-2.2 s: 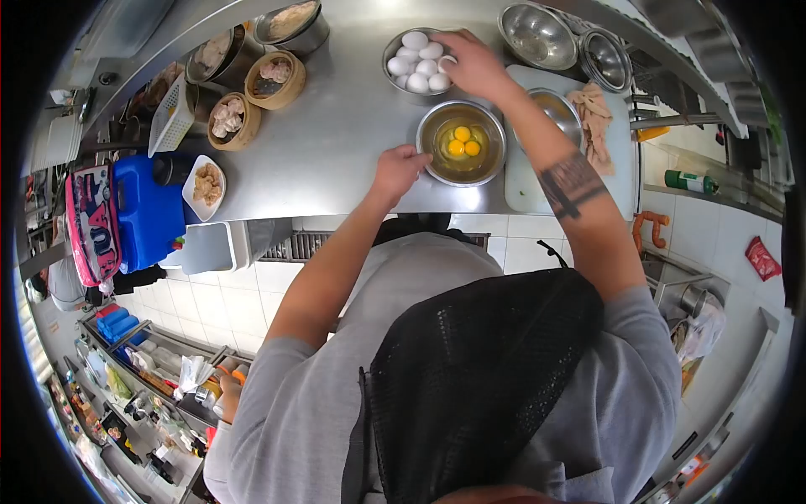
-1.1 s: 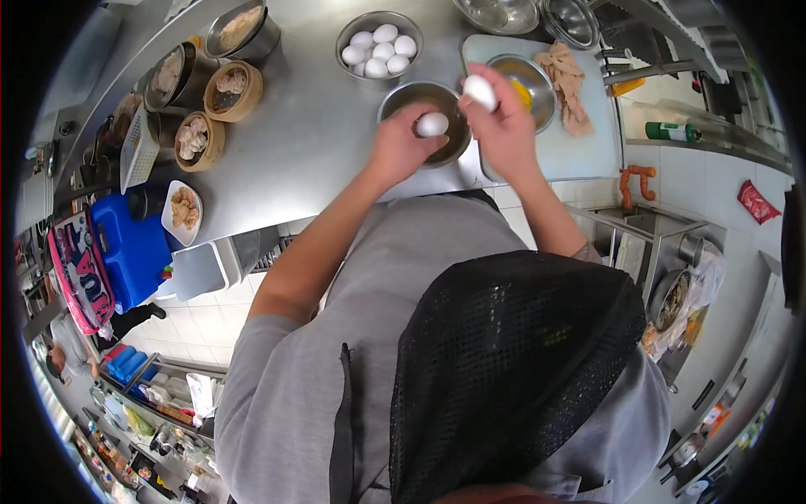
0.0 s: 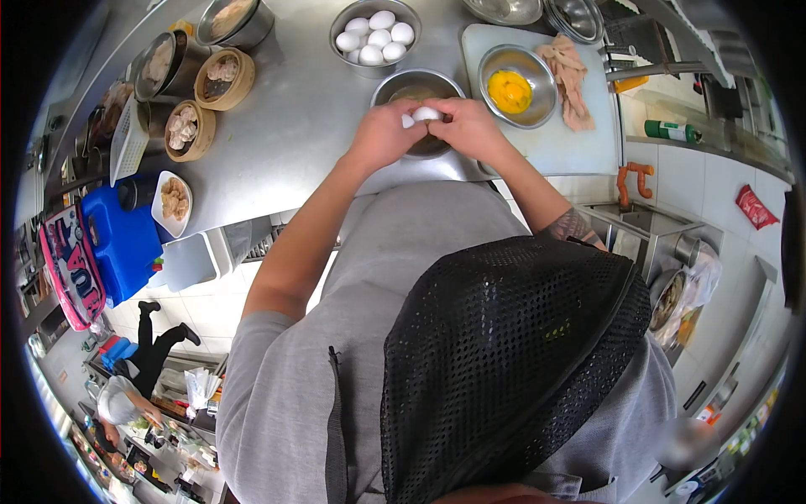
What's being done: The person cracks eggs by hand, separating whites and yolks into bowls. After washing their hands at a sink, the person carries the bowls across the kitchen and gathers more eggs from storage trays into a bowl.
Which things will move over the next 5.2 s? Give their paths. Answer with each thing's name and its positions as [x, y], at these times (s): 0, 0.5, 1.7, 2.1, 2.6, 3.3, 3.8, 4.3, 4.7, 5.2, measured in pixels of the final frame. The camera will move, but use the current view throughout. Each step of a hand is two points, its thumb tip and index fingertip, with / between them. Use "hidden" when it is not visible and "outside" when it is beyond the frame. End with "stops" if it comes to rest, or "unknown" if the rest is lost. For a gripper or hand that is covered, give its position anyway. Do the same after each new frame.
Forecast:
white egg: [427, 115] [422, 113] [467, 106] [648, 121] hidden hidden hidden hidden hidden hidden
white egg: [407, 121] [408, 121] [427, 117] [516, 115] [454, 131] [368, 160] [413, 116] [424, 114] stops
white egg: hidden hidden hidden hidden hidden [342, 40] [457, 61] [463, 99] [450, 102] [448, 104]
left hand: [425, 125]/[418, 109] [419, 123]/[417, 104] [460, 123]/[454, 108] [540, 126]/[531, 107] [535, 133]/[527, 113] [389, 167]/[369, 147] [427, 128]/[411, 103] [440, 129]/[425, 99] [425, 125]/[418, 106] [427, 124]/[422, 108]
right hand: [431, 126]/[426, 105] [434, 122]/[424, 105] [476, 116]/[476, 99] [648, 131]/[653, 121] [667, 110]/[670, 113] [345, 49]/[336, 33] [441, 79]/[437, 56] [446, 112]/[447, 98] [432, 122]/[433, 97] [436, 121]/[434, 104]

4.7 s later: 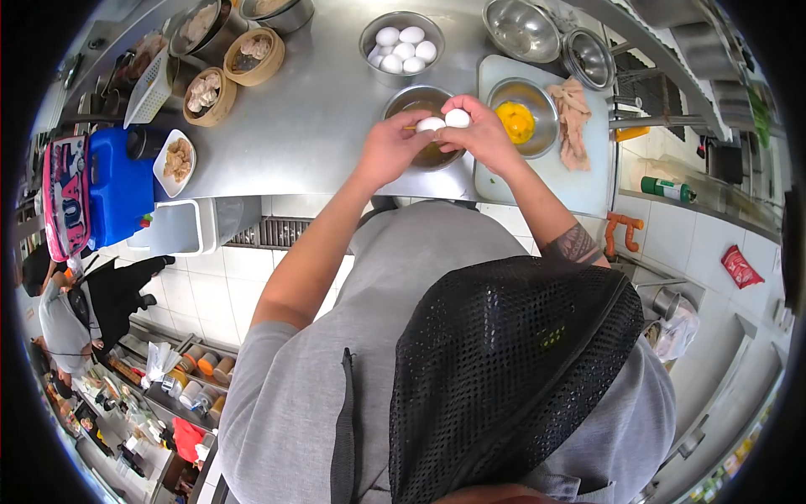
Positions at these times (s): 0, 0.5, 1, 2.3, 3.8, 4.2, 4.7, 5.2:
white egg: [431, 125] [433, 127] [426, 121] [653, 166] hidden hidden hidden hidden
white egg: [457, 118] [455, 121] [447, 118] [656, 186] [501, 102] [484, 98] [466, 119] [450, 124]
white egg: hidden hidden hidden hidden [426, 104] [424, 121] [438, 123] [429, 126]
left hand: [431, 135]/[428, 118] [433, 137]/[430, 121] [426, 131]/[425, 114] [650, 173]/[648, 155] [434, 114]/[424, 86] [432, 138]/[429, 109] [437, 134]/[439, 115] [433, 138]/[434, 119]
right hand: [438, 133]/[443, 112] [441, 134]/[443, 119] [436, 129]/[436, 115] [656, 177]/[653, 169] [484, 103]/[496, 83] [464, 96]/[478, 73] [447, 129]/[451, 116] [439, 137]/[441, 123]

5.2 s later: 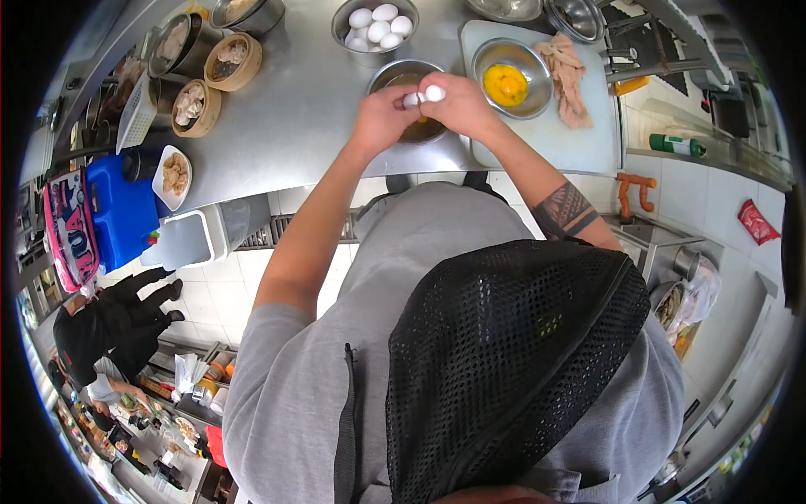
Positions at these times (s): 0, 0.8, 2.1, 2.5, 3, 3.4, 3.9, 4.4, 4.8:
white egg: [435, 93] [525, 91] hidden [559, 104] [478, 46] [462, 57] [440, 93] [423, 89] [419, 93]
white egg: [413, 98] [501, 68] hidden hidden hidden hidden hidden hidden hidden
white egg: hidden hidden hidden [392, 15] [411, 75] [414, 88] [398, 100] [391, 101] [399, 102]
left hand: [420, 110]/[418, 91] [495, 82]/[489, 58] [402, 15]/[379, 7] [395, 19]/[385, 5] [424, 85]/[411, 63] [422, 103]/[414, 79] [430, 99]/[423, 89] [418, 100]/[410, 88] [418, 106]/[410, 96]
right hand: [424, 108]/[425, 93] [520, 74]/[505, 66] [624, 104]/[621, 98] [547, 89]/[545, 84] [452, 51]/[463, 28] [443, 60]/[441, 46] [441, 67]/[431, 86] [425, 96]/[418, 78] [421, 102]/[416, 86]

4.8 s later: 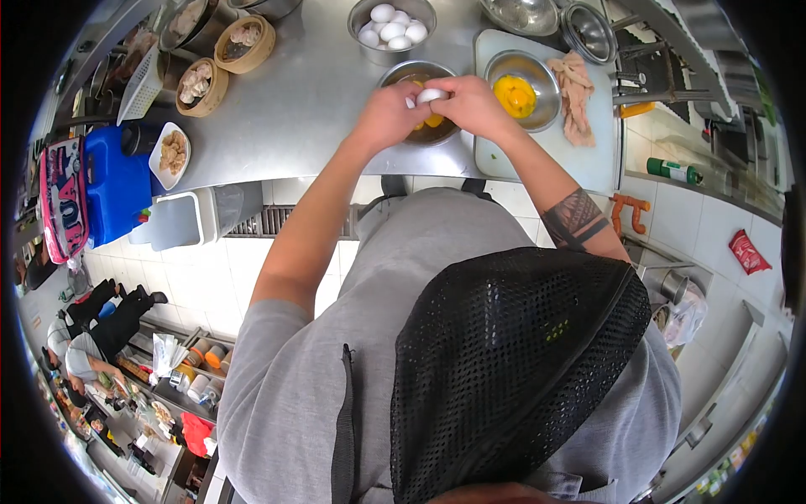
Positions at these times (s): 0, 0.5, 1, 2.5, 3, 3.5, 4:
white egg: [431, 96] [426, 99] [446, 82] hidden hidden hidden hidden
white egg: [409, 102] [406, 106] hidden hidden [447, 78] [418, 95] [391, 111]
white egg: hidden hidden hidden hidden [481, 71] [414, 109] [451, 75]
left hand: [429, 108]/[421, 98] [424, 110]/[418, 97] [400, 91]/[403, 71] [389, 31]/[382, 20] [470, 75]/[469, 49] [292, 183]/[286, 167] [406, 116]/[396, 96]
right hand: [432, 104]/[428, 88] [429, 107]/[423, 87] [448, 95]/[434, 70] [679, 150]/[679, 146] [501, 58]/[479, 69] [421, 87]/[401, 102] [436, 86]/[436, 62]

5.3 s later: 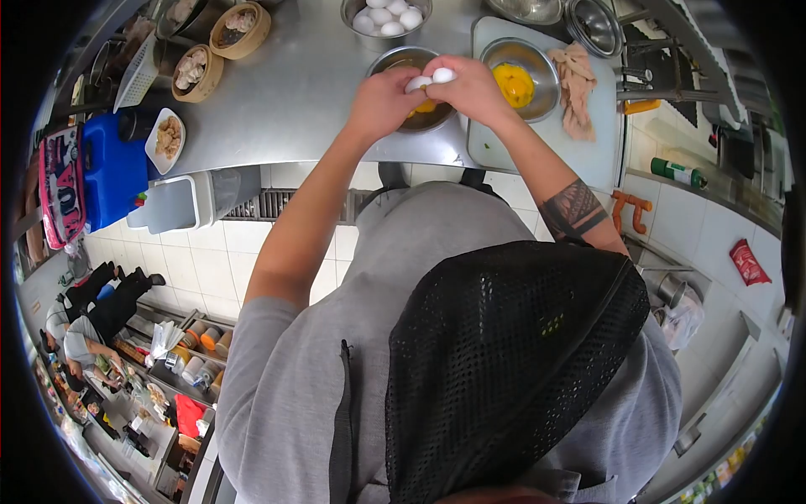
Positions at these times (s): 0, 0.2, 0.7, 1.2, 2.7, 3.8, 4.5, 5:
white egg: [418, 83] [419, 83] [416, 81] [407, 65] [351, 92] [348, 100] [377, 89] [386, 91]
white egg: [443, 76] [444, 76] [440, 78] hidden [431, 85] [435, 52] [547, 73] [512, 56]
white eggshell half: hidden hidden hidden hidden hidden [414, 67] [534, 73] [482, 56]
left hand: [423, 93]/[420, 76] [424, 93]/[421, 73] [420, 90]/[420, 69] [400, 73]/[413, 50] [358, 102]/[349, 82] [361, 108]/[349, 90] [388, 99]/[377, 81] [397, 101]/[387, 82]
right hand: [430, 89]/[429, 80] [431, 90]/[429, 77] [430, 88]/[427, 73] [443, 72]/[429, 60] [435, 93]/[421, 86] [432, 67]/[423, 49] [545, 76]/[542, 58] [493, 65]/[496, 50]

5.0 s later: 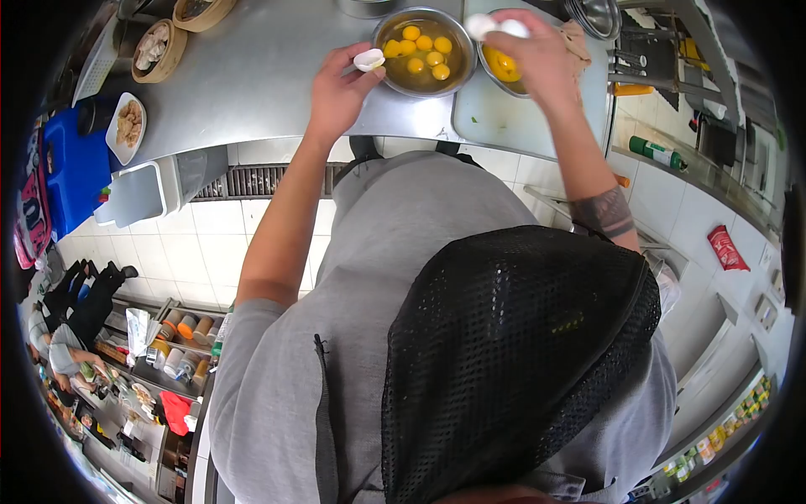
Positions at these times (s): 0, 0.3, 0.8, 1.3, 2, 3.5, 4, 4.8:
white egg: [369, 59] [341, 78] [328, 99] [321, 98] [365, 90] hidden [355, 98] [354, 76]
white egg: [513, 29] [422, 27] [411, 30] [414, 53] [563, 36] [423, 50] [593, 29] [579, 68]
white eggshell half: [480, 26] [404, 35] [392, 39] [389, 58] [531, 27] [396, 56] [558, 15] [562, 45]
left hand: [381, 71]/[370, 49] [353, 87]/[340, 67] [339, 108]/[327, 88] [333, 106]/[322, 86] [372, 100]/[362, 68] unknown
right hand: [491, 37]/[495, 21] [413, 37]/[411, 34] [405, 39]/[398, 34] [396, 60]/[397, 48] [541, 39]/[545, 26] [407, 57]/[404, 45] [572, 25]/[579, 13] [568, 58]/[576, 48]

